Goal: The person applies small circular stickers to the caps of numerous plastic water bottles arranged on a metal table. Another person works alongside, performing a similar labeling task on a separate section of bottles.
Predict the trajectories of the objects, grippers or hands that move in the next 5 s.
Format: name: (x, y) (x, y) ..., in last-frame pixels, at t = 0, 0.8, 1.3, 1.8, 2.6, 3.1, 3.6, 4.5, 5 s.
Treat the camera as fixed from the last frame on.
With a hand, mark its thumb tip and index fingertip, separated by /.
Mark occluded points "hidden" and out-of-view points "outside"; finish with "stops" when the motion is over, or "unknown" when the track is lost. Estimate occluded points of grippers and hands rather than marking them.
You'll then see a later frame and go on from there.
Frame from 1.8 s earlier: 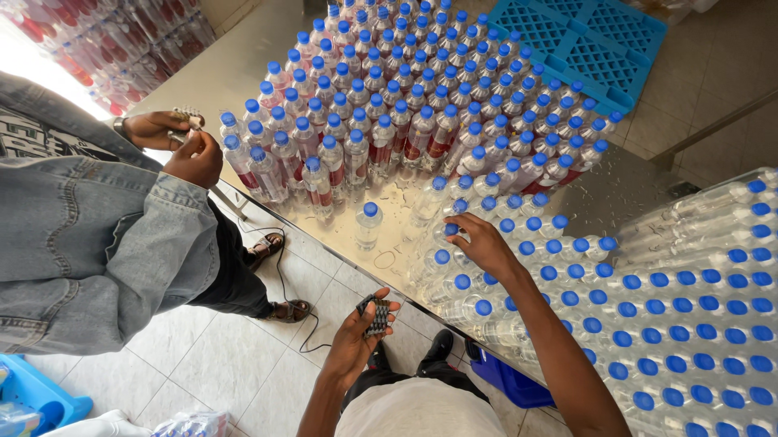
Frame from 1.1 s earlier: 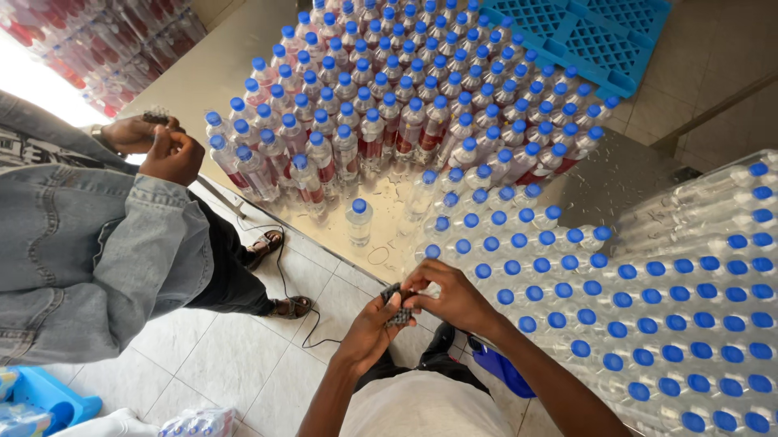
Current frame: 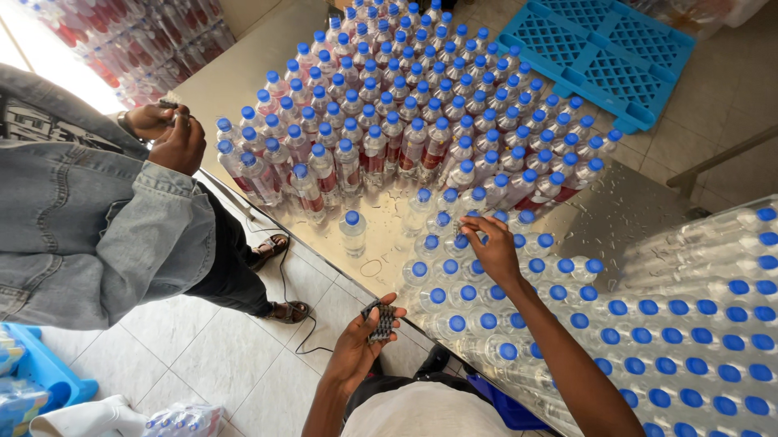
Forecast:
bundle of black patterned cap seals: (379, 322) (357, 332) (335, 335) (356, 330) (461, 336) (458, 334) (438, 334) (393, 322) (402, 323)
left hand: (377, 310)/(394, 297) (353, 321)/(372, 307) (331, 326)/(353, 311) (353, 320)/(373, 306) (461, 324)/(478, 314) (462, 327)/(479, 315) (441, 327)/(458, 321) (391, 311)/(409, 296) (401, 311)/(419, 298)
right hand: (464, 230)/(461, 220) (458, 251)/(462, 221) (458, 253)/(456, 232) (454, 251)/(453, 230) (468, 328)/(456, 310) (472, 319)/(466, 297) (451, 321)/(447, 307) (493, 236)/(487, 223) (486, 248)/(492, 219)

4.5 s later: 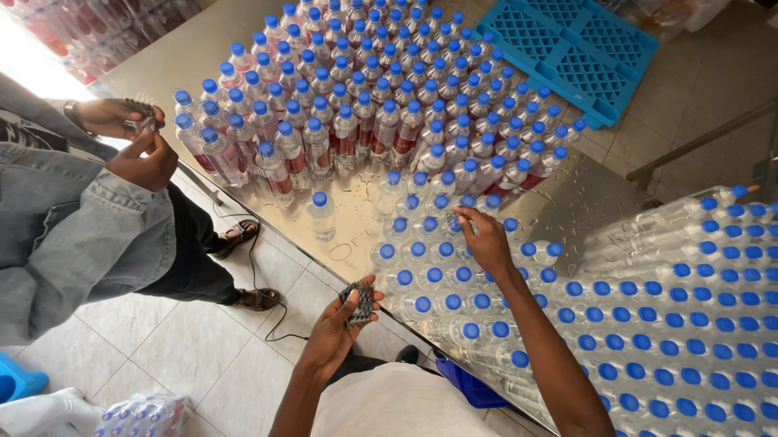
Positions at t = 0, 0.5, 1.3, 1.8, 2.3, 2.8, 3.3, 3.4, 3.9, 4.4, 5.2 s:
bundle of black patterned cap seals: (357, 303) (366, 304) (413, 311) (420, 316) (395, 319) (401, 314) (423, 310) (426, 313) (425, 312) (412, 318) (424, 318)
left hand: (355, 292)/(374, 278) (365, 292)/(384, 279) (415, 299)/(434, 294) (424, 306)/(438, 298) (395, 304)/(411, 296) (402, 302)/(418, 295) (427, 296)/(442, 289) (430, 302)/(443, 304) (430, 300)/(443, 293) (410, 301)/(428, 297) (422, 311)/(437, 291)
right hand: (460, 220)/(455, 208) (453, 233)/(460, 204) (423, 300)/(417, 273) (451, 284)/(447, 269) (489, 216)/(485, 207) (481, 235)/(489, 206) (432, 304)/(430, 282) (433, 309)/(429, 292) (491, 248)/(490, 236) (521, 223)/(517, 215) (491, 247)/(492, 228)

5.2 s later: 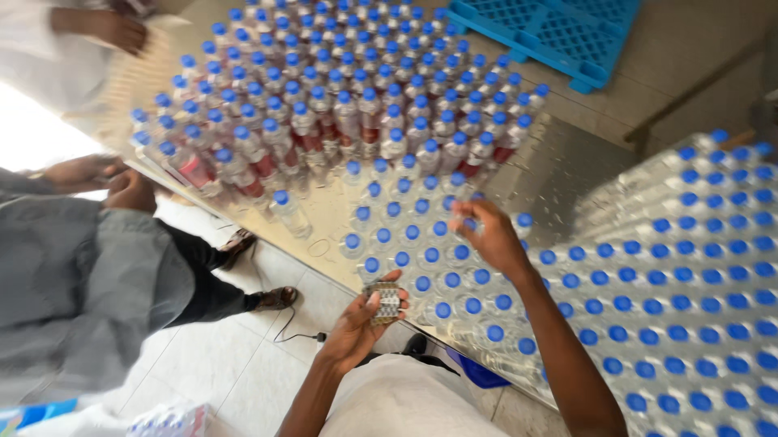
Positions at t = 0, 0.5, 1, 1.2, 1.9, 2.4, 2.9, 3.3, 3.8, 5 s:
bundle of black patterned cap seals: (384, 302) (379, 309) (353, 316) (336, 313) (346, 314) (367, 313) (379, 307) (376, 309) (372, 316) (312, 317)
left hand: (378, 296)/(399, 275) (381, 313)/(401, 305) (353, 309)/(373, 294) (333, 305)/(352, 288) (341, 300)/(364, 299) (371, 303)/(387, 297) (381, 306)/(399, 285) (379, 306)/(396, 285) (375, 313)/(394, 305) (310, 328)/(317, 307)
right hand: (452, 225)/(454, 206) (389, 307)/(383, 296) (366, 295)/(361, 282) (360, 278)/(353, 263) (360, 312)/(353, 296) (379, 310)/(372, 293) (391, 307)/(385, 292) (392, 308)/(386, 304) (384, 316)/(377, 308) (317, 318)/(304, 300)

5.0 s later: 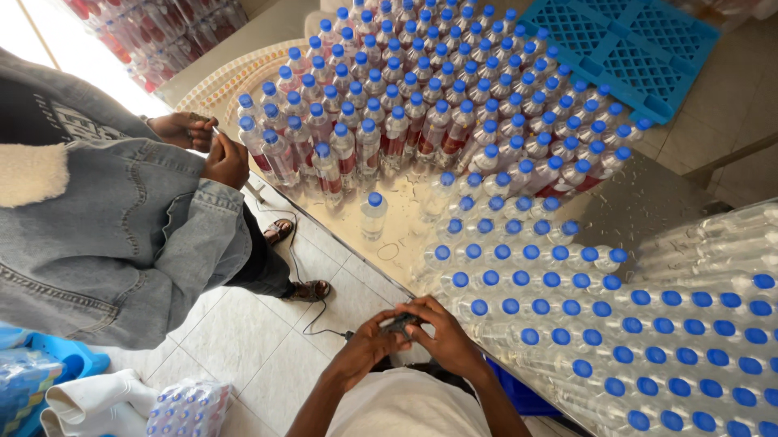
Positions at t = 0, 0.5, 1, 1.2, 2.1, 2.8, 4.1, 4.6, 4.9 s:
bundle of black patterned cap seals: (402, 324) (395, 314) (383, 302) (385, 301) (377, 288) (381, 269) (369, 248) (368, 238) (367, 244)
left hand: (401, 335)/(405, 313) (377, 297)/(392, 296) (375, 294)/(371, 298) (376, 291)/(371, 291) (369, 288)/(367, 277) (300, 293)/(312, 275) (215, 96)/(215, 82) (199, 97)/(197, 81) (194, 99)/(176, 63)
right hand: (409, 326)/(396, 305) (398, 312)/(393, 295) (387, 300)/(382, 288) (383, 294)/(381, 284) (372, 293)/(372, 277) (375, 268)/(383, 257) (361, 252)/(372, 235) (365, 240)/(371, 230) (363, 242)/(376, 240)

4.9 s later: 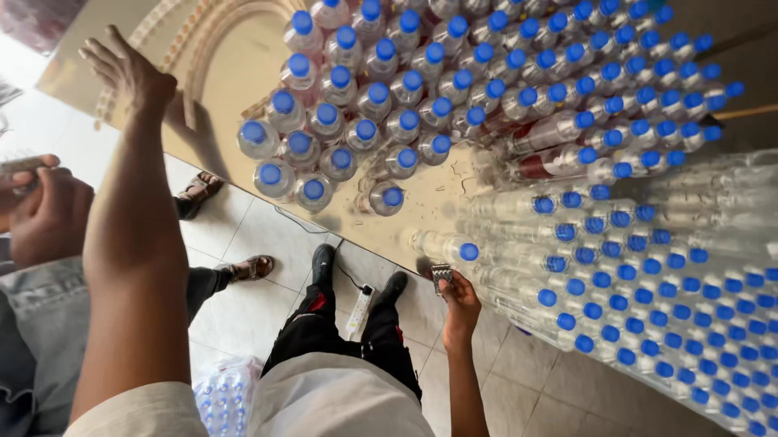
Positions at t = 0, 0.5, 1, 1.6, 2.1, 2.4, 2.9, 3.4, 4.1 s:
bundle of black patterned cap seals: (442, 278) (419, 267) (425, 264) stops
white strip of round stickers: (148, 27) (198, 39) (196, 54) (190, 8) outside (61, 63) outside outside outside
left hand: (156, 91)/(105, 30) (176, 68)/(177, 56) (167, 60)/(176, 45) (175, 53)/(177, 53) (159, 24)/(161, 21) (35, 102)/(16, 89) outside outside outside
right hand: (442, 282)/(452, 272) (419, 275)/(428, 264) (424, 266)/(444, 265) (448, 279)/(466, 269) (455, 336)/(467, 325) (387, 359)/(379, 355) (479, 423)/(450, 402) outside outside

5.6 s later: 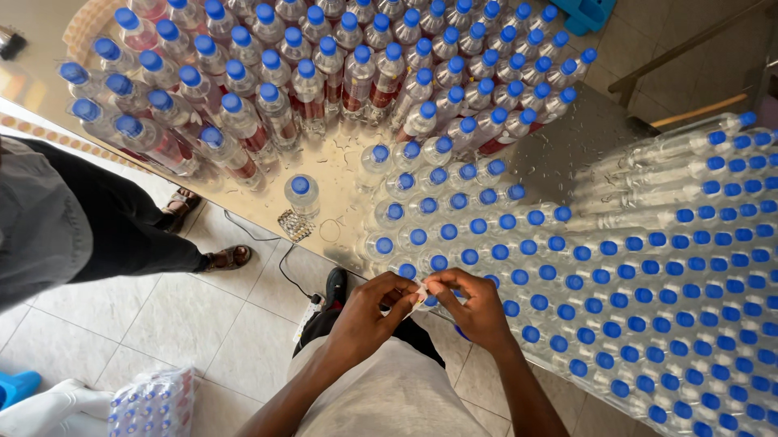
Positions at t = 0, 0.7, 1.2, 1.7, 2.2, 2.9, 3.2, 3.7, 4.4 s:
white strip of round stickers: (417, 299) (372, 295) (376, 293) (377, 294) (364, 274) (381, 270) (383, 274) (379, 273) (345, 280)
small round yellow and pink sticker: (423, 288) (419, 139) (417, 140) (413, 147) (413, 151) (413, 151) (413, 151) (413, 151) hidden
left hand: (418, 296)/(420, 292) (371, 283)/(375, 287) (376, 283)/(379, 286) (378, 283)/(380, 286) (365, 259)/(369, 257) (382, 261)/(388, 254) (383, 266)/(387, 261) (379, 269)/(384, 262) (343, 274)/(348, 269)
right hand: (433, 286)/(427, 283) (421, 143)/(421, 140) (418, 144)/(420, 143) (415, 156)/(414, 154) (417, 195)/(417, 183) (386, 266)/(385, 257) (392, 261)/(386, 259) (386, 255)/(383, 254) (388, 146)/(389, 142)

